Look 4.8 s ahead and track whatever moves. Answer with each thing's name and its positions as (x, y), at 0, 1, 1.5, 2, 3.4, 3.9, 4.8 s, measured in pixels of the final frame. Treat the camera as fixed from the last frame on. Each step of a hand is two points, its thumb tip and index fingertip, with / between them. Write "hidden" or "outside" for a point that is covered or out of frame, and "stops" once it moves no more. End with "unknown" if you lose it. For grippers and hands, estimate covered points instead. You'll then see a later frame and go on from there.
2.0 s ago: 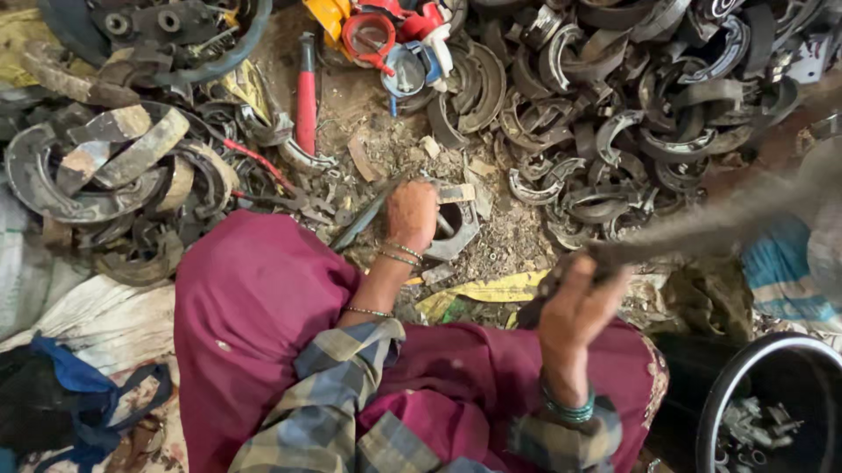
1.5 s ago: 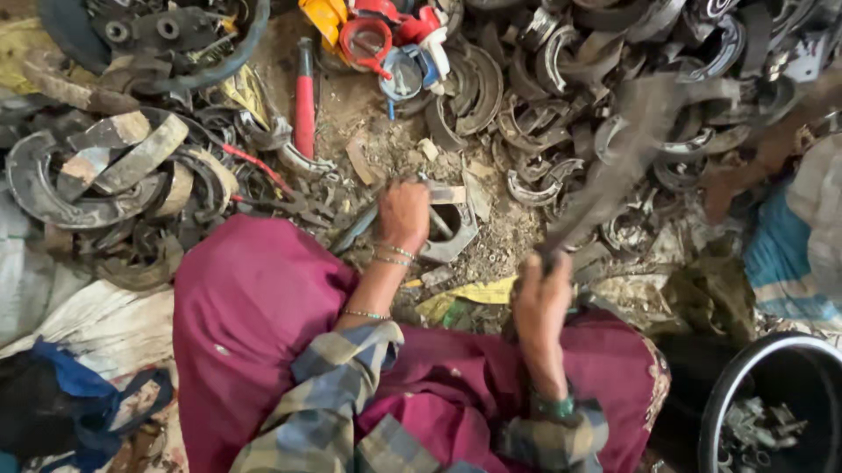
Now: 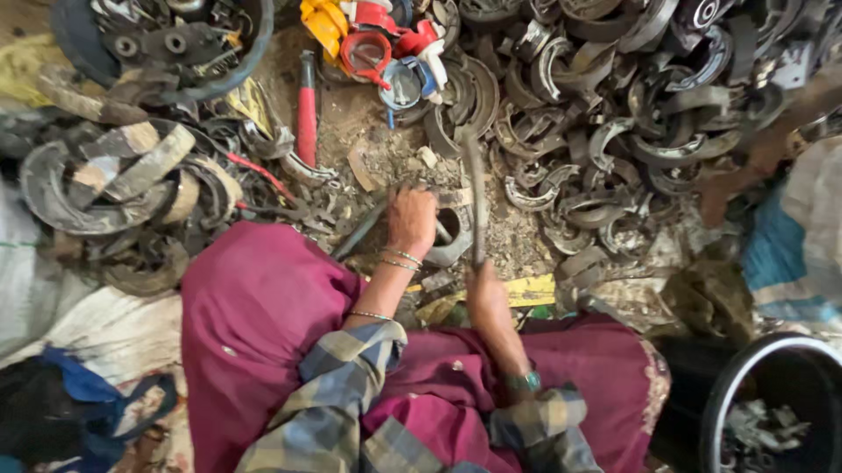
long curved metal blade: (478, 210) (552, 206) (571, 176) (511, 233) (587, 206) (570, 212) (510, 228)
brake shoe with tan lining: (447, 198) (444, 200) (442, 186) (470, 217) (465, 223) (464, 220) (456, 218)
left hand: (434, 202)/(433, 208) (429, 210)/(428, 214) (428, 206)/(427, 203) (465, 219)/(459, 205) (455, 199)/(440, 224) (452, 192)/(436, 217) (448, 186)/(437, 218)
right hand: (466, 257)/(476, 259) (491, 258)/(507, 255) (510, 254)/(518, 251) (483, 282)/(489, 286) (511, 300)/(525, 286) (505, 289)/(513, 287) (484, 277)/(497, 273)

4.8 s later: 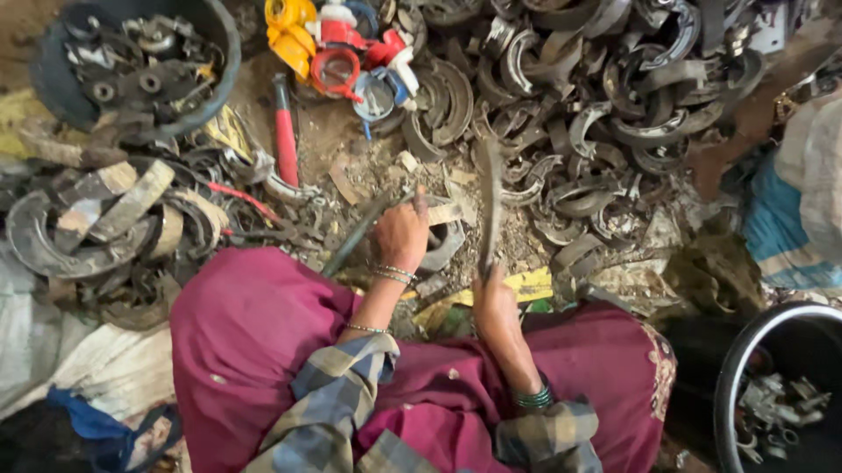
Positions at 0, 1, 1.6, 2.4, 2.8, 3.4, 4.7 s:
long curved metal blade: (493, 217) (472, 236) (493, 213) (490, 211) (465, 221) (490, 206) (491, 204)
brake shoe with tan lining: (438, 214) (443, 183) (464, 219) (453, 221) (446, 219) (452, 223) (450, 239)
left hand: (425, 184)/(419, 216) (424, 177)/(427, 206) (442, 243)/(442, 248) (442, 248)/(439, 242) (441, 249)/(438, 252) (439, 251)/(437, 253) (434, 250)/(430, 242)

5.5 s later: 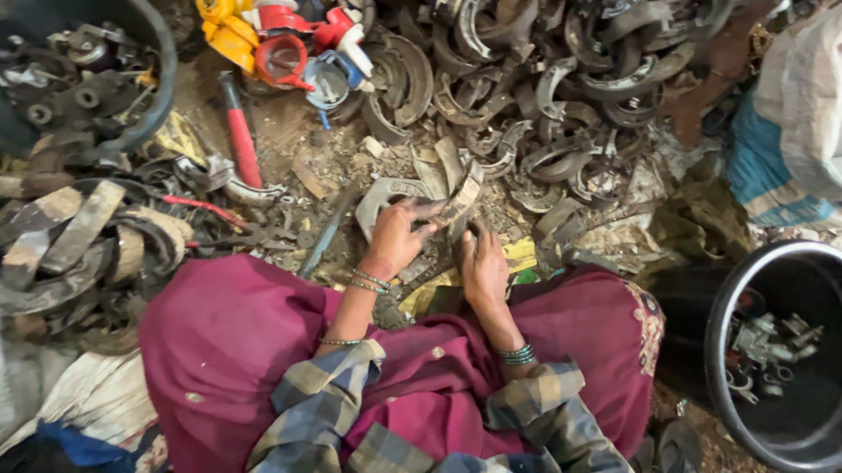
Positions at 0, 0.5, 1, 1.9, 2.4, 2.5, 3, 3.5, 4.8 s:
brake shoe with tan lining: (462, 197) (493, 210) (452, 212) (446, 222) (446, 215) (442, 211) (450, 214) (450, 214) (402, 188)
left hand: (437, 229)/(441, 203) (454, 241)/(475, 228) (452, 215)/(441, 187) (441, 213)/(430, 196) (435, 205)/(427, 195) (432, 201)/(424, 197) (446, 210)/(435, 191) (447, 210)/(435, 190) (390, 184)/(380, 171)
right hand: (469, 236)/(474, 225) (487, 227)/(479, 230) (452, 243)/(466, 221) (464, 238)/(466, 230) (471, 236)/(478, 227) (472, 236)/(480, 227) (459, 239)/(469, 227) stops

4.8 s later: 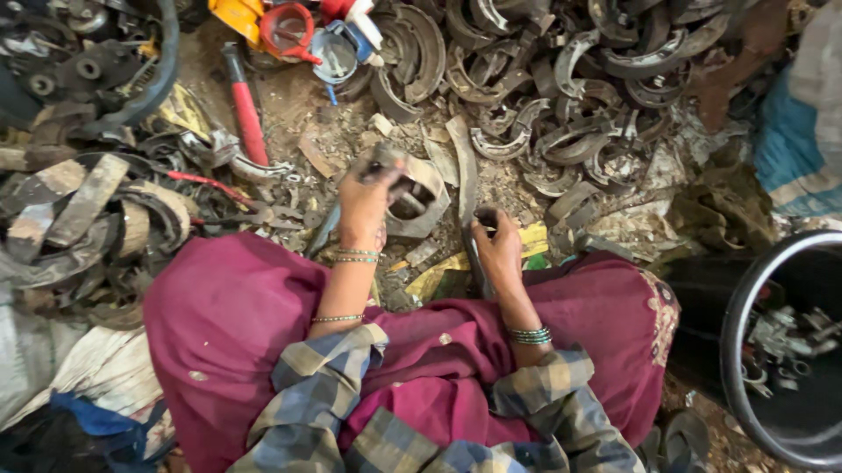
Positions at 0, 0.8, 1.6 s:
brake shoe with tan lining: (410, 168) (390, 153) (394, 158)
left hand: (398, 164)/(389, 149) (362, 160)/(356, 151) (367, 159)/(359, 152)
right hand: (475, 224)/(479, 213) (469, 237)/(482, 228) (460, 246)/(467, 234)

